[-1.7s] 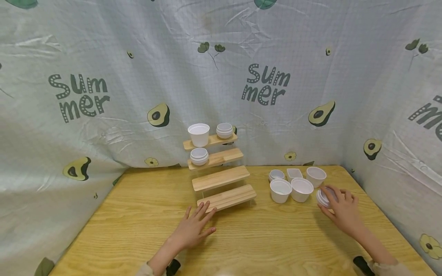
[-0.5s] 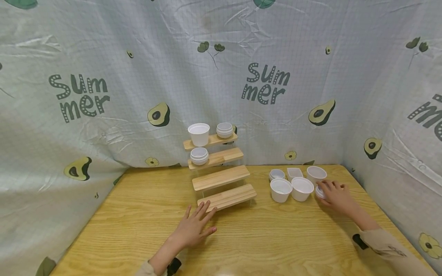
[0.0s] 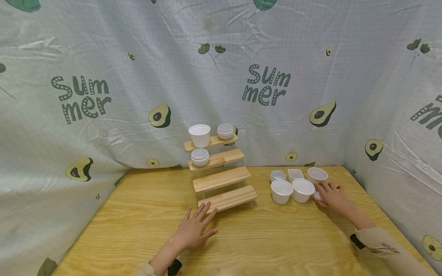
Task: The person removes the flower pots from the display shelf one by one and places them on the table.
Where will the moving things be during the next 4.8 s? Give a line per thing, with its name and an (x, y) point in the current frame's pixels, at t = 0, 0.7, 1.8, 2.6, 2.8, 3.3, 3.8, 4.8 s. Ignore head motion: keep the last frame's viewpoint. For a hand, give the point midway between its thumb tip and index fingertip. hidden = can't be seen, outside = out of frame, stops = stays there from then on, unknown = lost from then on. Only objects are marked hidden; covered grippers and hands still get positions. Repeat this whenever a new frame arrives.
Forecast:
right hand: (312, 192) (314, 192) (253, 172) (218, 160) (211, 159) (196, 159) (189, 160) (192, 161)

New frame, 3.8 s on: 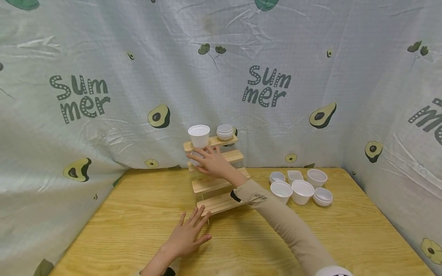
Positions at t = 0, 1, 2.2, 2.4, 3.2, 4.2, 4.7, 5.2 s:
small round white ribbed pot: (198, 159) (199, 160) (212, 162) (214, 164) (225, 176) (250, 194) (266, 203) (281, 209)
right hand: (188, 161) (191, 162) (203, 166) (206, 168) (216, 181) (239, 199) (256, 206) (271, 213)

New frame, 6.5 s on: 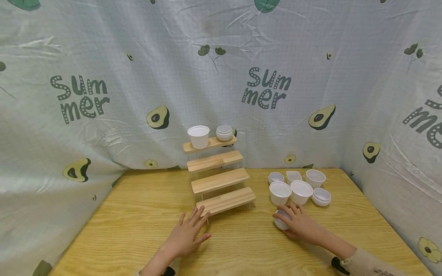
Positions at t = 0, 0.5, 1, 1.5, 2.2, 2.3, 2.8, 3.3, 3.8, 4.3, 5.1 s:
right hand: (275, 225) (275, 224) (274, 223) (264, 204) (252, 180) (248, 175) (233, 155) (221, 139) (216, 134) stops

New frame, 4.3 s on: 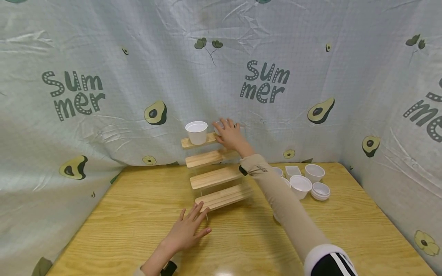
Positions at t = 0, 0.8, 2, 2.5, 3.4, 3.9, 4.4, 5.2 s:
small round white ribbed pot: (222, 129) (222, 131) (230, 144) (236, 155) (263, 186) (278, 198) (295, 200) (307, 203)
right hand: (211, 130) (213, 131) (222, 147) (228, 159) (253, 192) (268, 202) (283, 204) (295, 206)

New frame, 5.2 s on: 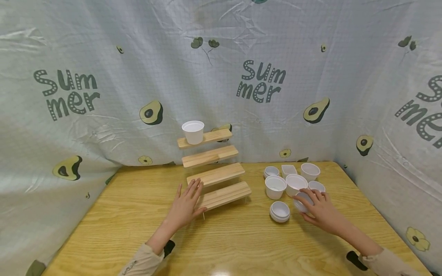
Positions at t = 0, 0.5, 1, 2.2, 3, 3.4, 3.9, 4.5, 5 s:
right hand: (291, 205) (292, 210) (293, 210) (283, 194) (245, 168) (222, 154) (199, 135) (184, 129) (182, 132)

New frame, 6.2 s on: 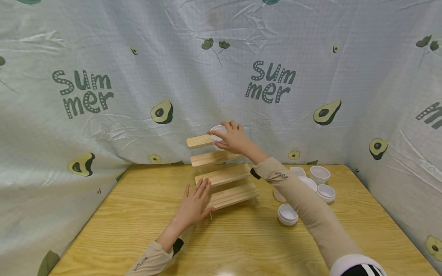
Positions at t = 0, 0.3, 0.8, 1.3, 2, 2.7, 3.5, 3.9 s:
large white tapered pot: (220, 136) (225, 142) (234, 152) (245, 162) (258, 174) (281, 186) (315, 198) (330, 199)
right hand: (208, 138) (214, 144) (223, 156) (234, 167) (248, 179) (270, 191) (303, 200) (317, 201)

